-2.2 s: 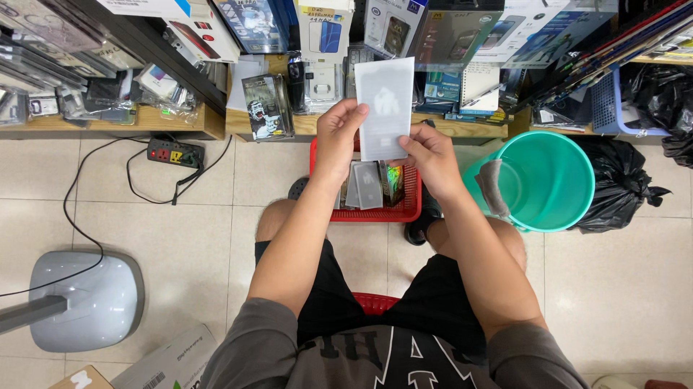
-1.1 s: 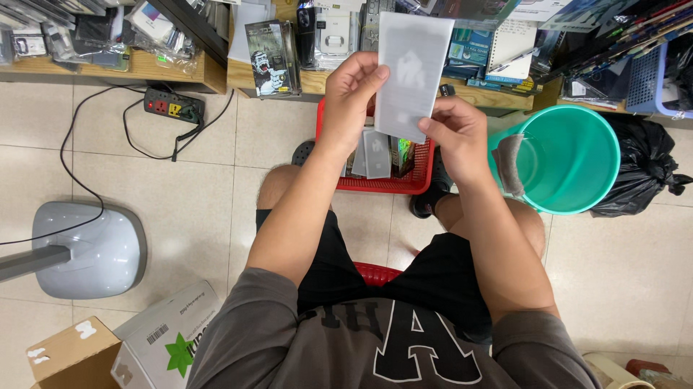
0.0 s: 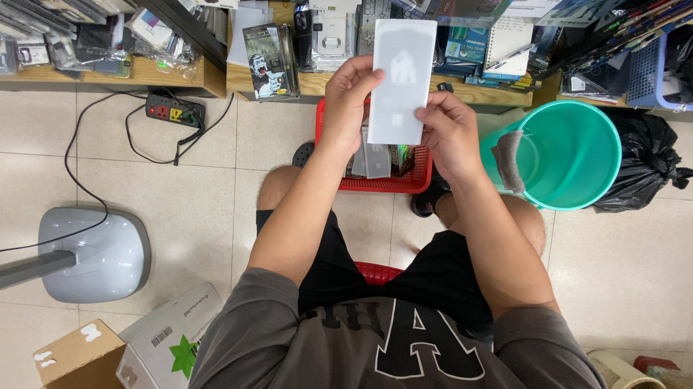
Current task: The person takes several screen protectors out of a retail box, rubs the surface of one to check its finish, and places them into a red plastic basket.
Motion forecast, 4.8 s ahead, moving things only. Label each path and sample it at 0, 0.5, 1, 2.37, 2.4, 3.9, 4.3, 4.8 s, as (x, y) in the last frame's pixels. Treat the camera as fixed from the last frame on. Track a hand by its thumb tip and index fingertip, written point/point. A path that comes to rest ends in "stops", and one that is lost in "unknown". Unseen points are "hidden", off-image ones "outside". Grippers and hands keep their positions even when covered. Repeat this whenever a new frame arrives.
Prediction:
screen protector in white sleeve: (401, 81) (370, 149) hidden hidden hidden hidden hidden hidden
white translucent sleeve: hidden hidden (375, 150) (383, 97) (385, 96) (377, 92) (428, 164) (434, 186)
black screen protector with gorilla print: hidden hidden (375, 150) (383, 97) (385, 96) (379, 71) (442, 144) (539, 85)
left hand: (381, 74)/(380, 64) (320, 48)/(328, 83) (288, 45)/(296, 66) (374, 58)/(390, 61) (372, 54)/(390, 61) (368, 59)/(399, 57) (421, 124)/(467, 147) (438, 144)/(476, 170)
right hand: (418, 110)/(420, 105) (361, 168)/(361, 166) (365, 163)/(374, 155) (381, 142)/(383, 142) (381, 144)/(383, 144) (388, 155)/(384, 150) (498, 122)/(451, 68) (635, 59)/(606, 14)

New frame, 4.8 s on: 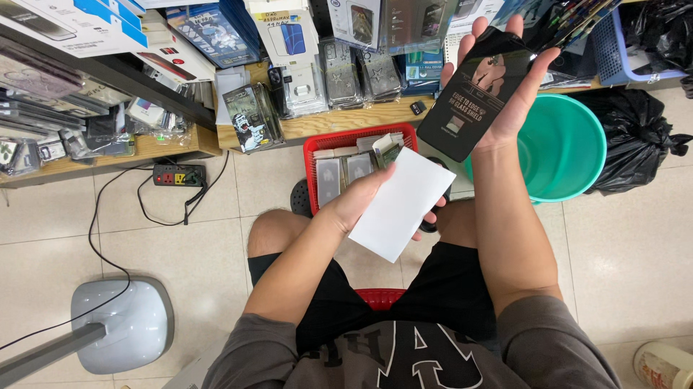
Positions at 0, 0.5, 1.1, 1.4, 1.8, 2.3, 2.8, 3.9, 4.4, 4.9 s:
white translucent sleeve: (402, 204) (384, 224) (376, 172) (371, 162) (363, 155) (335, 141) (324, 130) (361, 158) (364, 161) (356, 161)
black screen protector with gorilla print: (476, 94) (394, 163) (376, 170) (372, 161) (362, 156) (335, 140) (324, 131) (361, 157) (364, 162) (356, 161)
left hand: (393, 166)/(440, 182) (363, 136)/(415, 148) (348, 129)/(397, 139) (343, 128)/(392, 128) (330, 124)/(378, 119) (301, 111)/(342, 104) (284, 108)/(329, 87) (332, 123)/(374, 127) (338, 134)/(376, 124) (326, 123)/(370, 117)
right hand: (553, 55)/(513, 23) (437, 105)/(392, 98) (410, 114)/(381, 103) (410, 123)/(376, 105) (392, 136)/(358, 118) (369, 162)/(340, 150) (397, 138)/(368, 143) (364, 167)/(351, 111) (366, 170)/(357, 110) (344, 187)/(333, 130)

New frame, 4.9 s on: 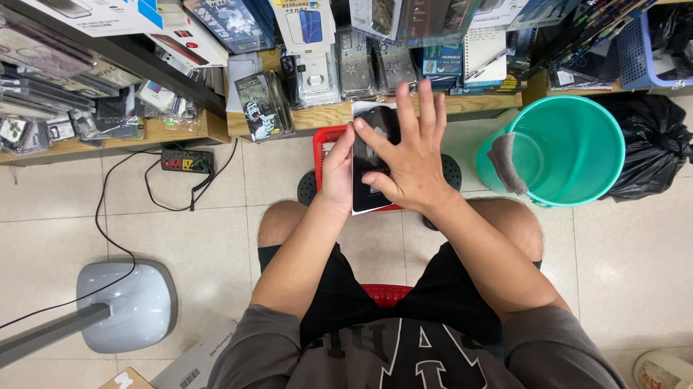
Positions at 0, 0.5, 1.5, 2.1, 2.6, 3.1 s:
white translucent sleeve: (372, 158) (337, 134) (328, 128) (359, 145) (380, 153) (377, 152)
black screen protector with gorilla print: (372, 158) (340, 135) (329, 129) (359, 146) (380, 154) (377, 152)
left hand: (344, 117)/(389, 113) (302, 104)/(359, 99) (287, 97)/(345, 87) (324, 109)/(363, 107) (353, 126)/(386, 116) (347, 120)/(380, 113)
right hand: (359, 184)/(351, 125) (338, 233)/(317, 193) (373, 188)/(345, 149) (380, 171)/(353, 126) (386, 157)/(382, 97) (382, 154)/(382, 94)

